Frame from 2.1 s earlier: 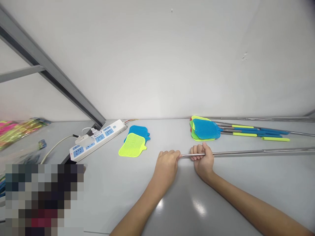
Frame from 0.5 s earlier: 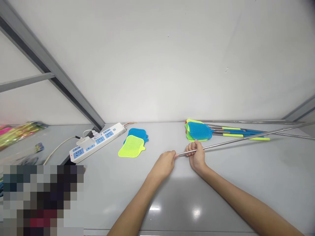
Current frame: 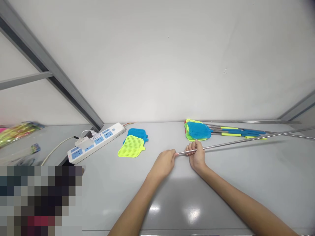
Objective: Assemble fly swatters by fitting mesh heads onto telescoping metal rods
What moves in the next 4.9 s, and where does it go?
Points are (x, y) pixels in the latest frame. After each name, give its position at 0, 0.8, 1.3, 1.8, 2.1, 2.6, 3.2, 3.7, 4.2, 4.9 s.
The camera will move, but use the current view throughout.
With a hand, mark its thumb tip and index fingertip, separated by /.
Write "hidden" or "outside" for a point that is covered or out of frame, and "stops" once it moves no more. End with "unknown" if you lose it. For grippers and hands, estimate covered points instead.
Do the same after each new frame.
silver telescoping metal rod: (231, 143) (228, 142) (227, 145) (231, 146) (234, 147) (234, 145) (236, 144) (231, 153) (235, 155) (232, 155)
left hand: (178, 154)/(176, 161) (180, 154)/(177, 161) (177, 153)/(177, 158) (177, 154)/(178, 159) (176, 155)/(178, 160) (182, 157)/(182, 162) (184, 155)/(182, 157) (184, 152)/(184, 148) (177, 147)/(177, 141) (165, 140)/(166, 149)

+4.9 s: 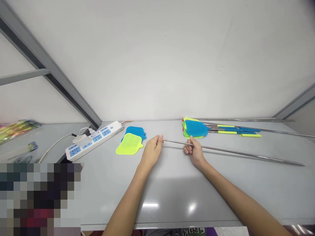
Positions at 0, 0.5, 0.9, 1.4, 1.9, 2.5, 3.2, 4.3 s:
silver telescoping metal rod: (226, 151) (227, 151) (231, 151) (235, 154) (236, 153) (238, 152) (237, 152) (235, 153)
left hand: (163, 137)/(164, 146) (164, 137)/(161, 148) (165, 138)/(160, 147) (167, 141)/(162, 150) (170, 142)/(164, 152) (172, 143)/(166, 152) (175, 144)/(168, 153) (167, 139)/(168, 145)
right hand: (191, 136)/(192, 149) (191, 137)/(192, 150) (191, 137)/(191, 150) (192, 139)/(191, 153) (191, 139)/(191, 153) (192, 139)/(192, 153) (191, 140)/(192, 153) (186, 140)/(189, 153)

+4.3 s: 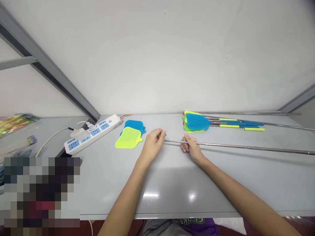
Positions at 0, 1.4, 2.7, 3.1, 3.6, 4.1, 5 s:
silver telescoping metal rod: (236, 147) (234, 138) (229, 128) (225, 130) (226, 130) (224, 132) (225, 144)
left hand: (166, 133)/(167, 139) (177, 148)/(184, 147) (179, 145)/(178, 151) (179, 144)/(177, 151) (179, 144)/(176, 153) (179, 144)/(176, 153) (178, 148)/(178, 158)
right hand: (185, 134)/(188, 148) (184, 134)/(186, 148) (191, 130)/(191, 142) (200, 126)/(200, 137) (197, 128)/(196, 139) (196, 130)/(195, 140) (204, 136)/(201, 148)

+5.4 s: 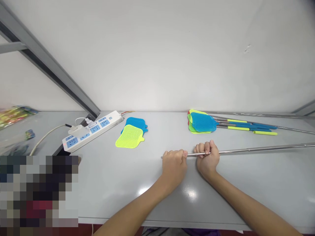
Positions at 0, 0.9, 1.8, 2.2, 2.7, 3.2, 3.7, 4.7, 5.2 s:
silver telescoping metal rod: (236, 151) (233, 150) (236, 144) (236, 140) (232, 133) (235, 134) (232, 134) (234, 133) (227, 136)
left hand: (184, 152)/(182, 163) (189, 156)/(188, 170) (190, 155)/(189, 169) (189, 152)/(186, 164) (183, 147)/(180, 157) (185, 149)/(181, 159) (184, 149)/(181, 159) (184, 150)/(182, 160) (181, 151)/(180, 160)
right hand: (211, 140)/(209, 155) (208, 143)/(207, 158) (207, 139)/(206, 155) (214, 135)/(211, 147) (219, 128)/(218, 136) (221, 128)/(222, 140) (219, 128)/(220, 140) (217, 128)/(219, 140) (216, 130)/(216, 143)

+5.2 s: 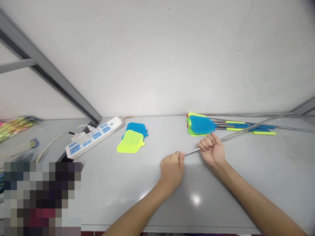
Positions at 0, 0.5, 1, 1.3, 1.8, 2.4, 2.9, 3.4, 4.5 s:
silver telescoping metal rod: (225, 138) (224, 140) (223, 140) (223, 140) (223, 141) (220, 136) (223, 135) (221, 135) (218, 134)
left hand: (181, 154)/(180, 163) (180, 153)/(180, 163) (180, 153)/(180, 163) (181, 154)/(181, 163) (181, 154)/(181, 163) (185, 155)/(184, 163) (187, 155)/(184, 163) (187, 157)/(186, 167) (197, 158)/(190, 173)
right hand: (214, 132)/(215, 144) (213, 133)/(213, 146) (211, 135)/(211, 147) (209, 136)/(210, 148) (207, 137)/(208, 149) (207, 133)/(210, 144) (208, 132)/(211, 143) (208, 131)/(211, 142) (210, 133)/(211, 146)

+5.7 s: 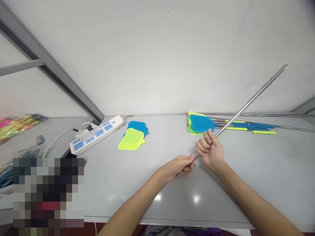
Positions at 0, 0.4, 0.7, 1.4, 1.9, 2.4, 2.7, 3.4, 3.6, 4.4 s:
silver telescoping metal rod: (225, 127) (229, 125) (231, 126) (237, 129) (235, 130) (233, 131) (233, 132) (226, 133) stops
left hand: (195, 154)/(192, 168) (194, 152)/(197, 167) (191, 150)/(194, 162) (188, 150)/(186, 156) (188, 152)/(188, 156) (189, 153)/(187, 159) (189, 155)/(187, 163) (187, 154)/(182, 163) stops
right hand: (210, 130)/(211, 143) (212, 128)/(212, 141) (215, 125)/(216, 138) (220, 125)/(222, 134) (221, 125)/(223, 134) (222, 125)/(222, 135) (224, 125)/(223, 137) (220, 127)/(219, 139) (220, 127)/(219, 139) (215, 130)/(214, 142)

